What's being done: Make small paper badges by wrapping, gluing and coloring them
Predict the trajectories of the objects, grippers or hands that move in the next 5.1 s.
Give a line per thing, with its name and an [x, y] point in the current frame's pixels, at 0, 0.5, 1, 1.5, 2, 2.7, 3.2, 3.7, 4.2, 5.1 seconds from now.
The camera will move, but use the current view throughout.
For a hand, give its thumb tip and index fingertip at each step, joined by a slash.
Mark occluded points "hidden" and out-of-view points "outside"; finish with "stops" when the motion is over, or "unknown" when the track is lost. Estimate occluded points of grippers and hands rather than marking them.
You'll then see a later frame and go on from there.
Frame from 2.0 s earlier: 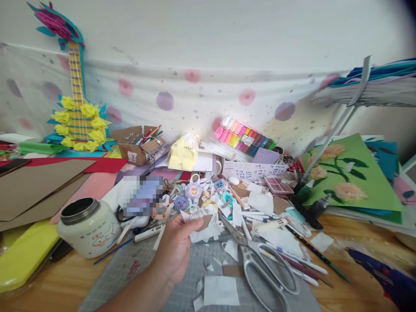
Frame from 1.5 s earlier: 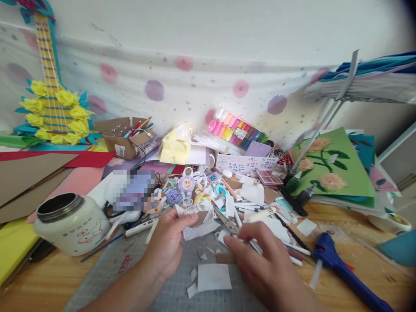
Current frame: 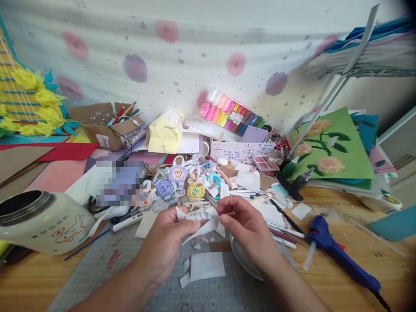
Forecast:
white paper-wrapped cardboard badge: [200, 220] [202, 223] [204, 231] [204, 229] [208, 237] [207, 227] [212, 217] [205, 218] [205, 216] [205, 227]
left hand: [203, 222]/[204, 218] [202, 223]/[202, 219] [204, 232]/[200, 231] [203, 230]/[202, 225] [207, 237]/[200, 234] [209, 228]/[198, 230] [214, 229]/[215, 219] [201, 217]/[204, 220] [204, 214]/[203, 216] [212, 217]/[209, 221]
right hand: [221, 214]/[220, 206] [224, 221]/[225, 212] [226, 227]/[226, 230] [228, 228]/[222, 218] [223, 235]/[220, 227] [208, 238]/[206, 217] [211, 227]/[215, 212] [216, 228]/[214, 209] [209, 232]/[209, 212] [211, 218]/[216, 219]

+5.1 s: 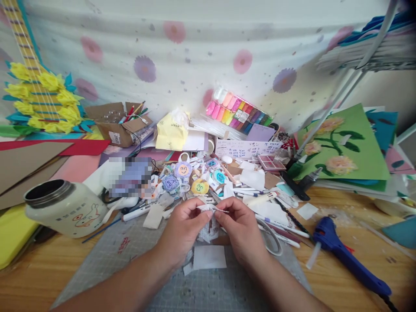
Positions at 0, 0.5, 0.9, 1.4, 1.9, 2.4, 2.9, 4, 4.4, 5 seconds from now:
white paper-wrapped cardboard badge: [208, 220] [210, 219] [209, 220] [208, 220] [200, 221] [200, 220] [202, 224] [205, 226] [206, 225] [220, 219]
left hand: [215, 210]/[211, 215] [212, 208]/[209, 215] [212, 209]/[208, 215] [210, 211]/[209, 215] [206, 207]/[203, 211] [207, 208]/[205, 210] [209, 216]/[203, 220] [210, 214]/[201, 220] [209, 207]/[206, 216] [214, 212]/[213, 214]
right hand: [214, 212]/[218, 213] [215, 212]/[219, 213] [214, 211]/[218, 213] [217, 215]/[213, 217] [220, 226]/[205, 210] [222, 219]/[211, 211] [209, 223]/[205, 213] [215, 218]/[213, 210] [214, 214]/[214, 209] [228, 203]/[230, 202]

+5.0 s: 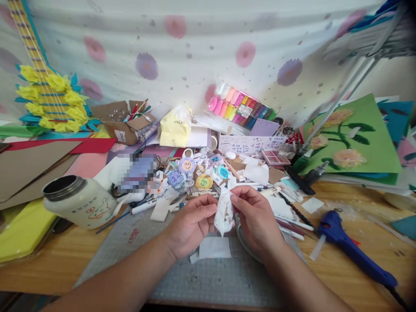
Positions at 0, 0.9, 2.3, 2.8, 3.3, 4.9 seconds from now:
white paper-wrapped cardboard badge: [224, 211] [202, 188] [186, 188] [183, 185] [180, 183] [191, 192]
large gray-handled scissors: [240, 232] [243, 215] hidden hidden [225, 229] [225, 219]
left hand: [218, 205]/[217, 207] [198, 190]/[197, 178] [191, 189]/[176, 175] [189, 189]/[173, 175] [186, 184]/[174, 174] [193, 198]/[186, 176]
right hand: [231, 196]/[233, 195] [251, 230]/[239, 224] unknown

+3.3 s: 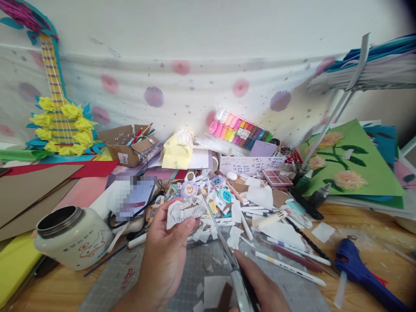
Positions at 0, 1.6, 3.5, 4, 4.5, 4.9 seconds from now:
white paper-wrapped cardboard badge: [186, 213] [197, 223] [201, 224] [199, 226] [195, 221] [193, 219]
large gray-handled scissors: [234, 267] [232, 253] [241, 264] [232, 262] [249, 254] [251, 263]
left hand: [192, 214]/[179, 203] [200, 232]/[192, 204] [204, 234]/[200, 209] [205, 238]/[198, 211] [199, 227]/[189, 206] [198, 223]/[186, 204]
right hand: [229, 305]/[228, 252] [237, 266]/[235, 237] unknown

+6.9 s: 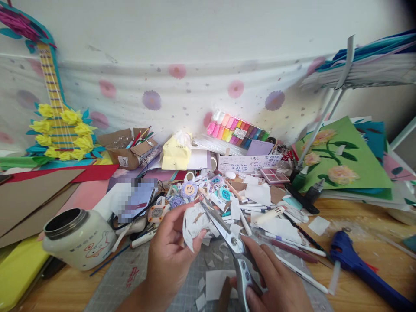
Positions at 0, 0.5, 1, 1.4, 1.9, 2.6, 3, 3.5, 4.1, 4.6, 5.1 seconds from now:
white paper-wrapped cardboard badge: [196, 224] [195, 219] [198, 218] [209, 231] [212, 237] [216, 237] [222, 238] [209, 222] [214, 228] [213, 225] [210, 224]
large gray-handled scissors: [239, 257] [252, 245] [238, 251] [243, 254] stops
blue hot glue gun: [352, 263] [352, 263] [352, 263] [352, 263] [352, 263] [352, 263] [357, 264] [362, 234] [265, 243] [272, 243] [270, 241]
left hand: [203, 228]/[191, 208] [202, 227]/[188, 206] [199, 229]/[199, 203] [212, 240]/[210, 210] [215, 250]/[215, 219] [214, 251]/[219, 225] [218, 243]/[225, 226] [204, 222]/[212, 215] [208, 226]/[215, 217] [208, 224]/[216, 216] [204, 223]/[211, 217]
right hand: [251, 275]/[241, 240] [255, 257]/[252, 231] [249, 264]/[241, 242] [249, 265]/[233, 232] [243, 269]/[229, 240] [253, 272]/[234, 247] [373, 279]/[366, 258] [335, 247]/[331, 235] [248, 248]/[252, 253] [253, 245]/[255, 249] [254, 241]/[263, 253]

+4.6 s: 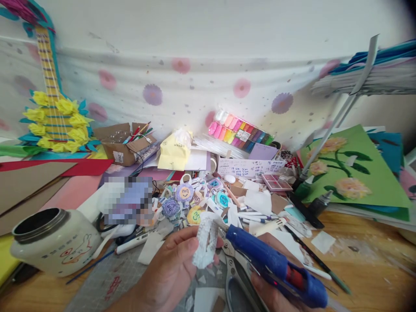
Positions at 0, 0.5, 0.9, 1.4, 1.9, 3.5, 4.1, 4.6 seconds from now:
white paper-wrapped cardboard badge: [207, 240] [204, 238] [201, 237] [204, 229] [203, 231] [215, 247] [217, 255] [218, 255]
blue hot glue gun: [273, 265] [271, 263] [271, 262] [294, 276] [411, 283] [373, 292] stops
left hand: [201, 239]/[210, 229] [197, 237]/[205, 230] [192, 234]/[203, 229] [196, 230]/[203, 223] [196, 228]/[199, 219] [208, 245]/[213, 236] [209, 251]/[216, 236] [209, 254]/[213, 240]
right hand: [251, 268]/[253, 273] [254, 263]/[264, 280] [253, 266]/[262, 278] [273, 282]/[271, 279] [399, 278]/[399, 277] [287, 310]/[285, 283] [245, 252]/[234, 248] [241, 264]/[230, 251]

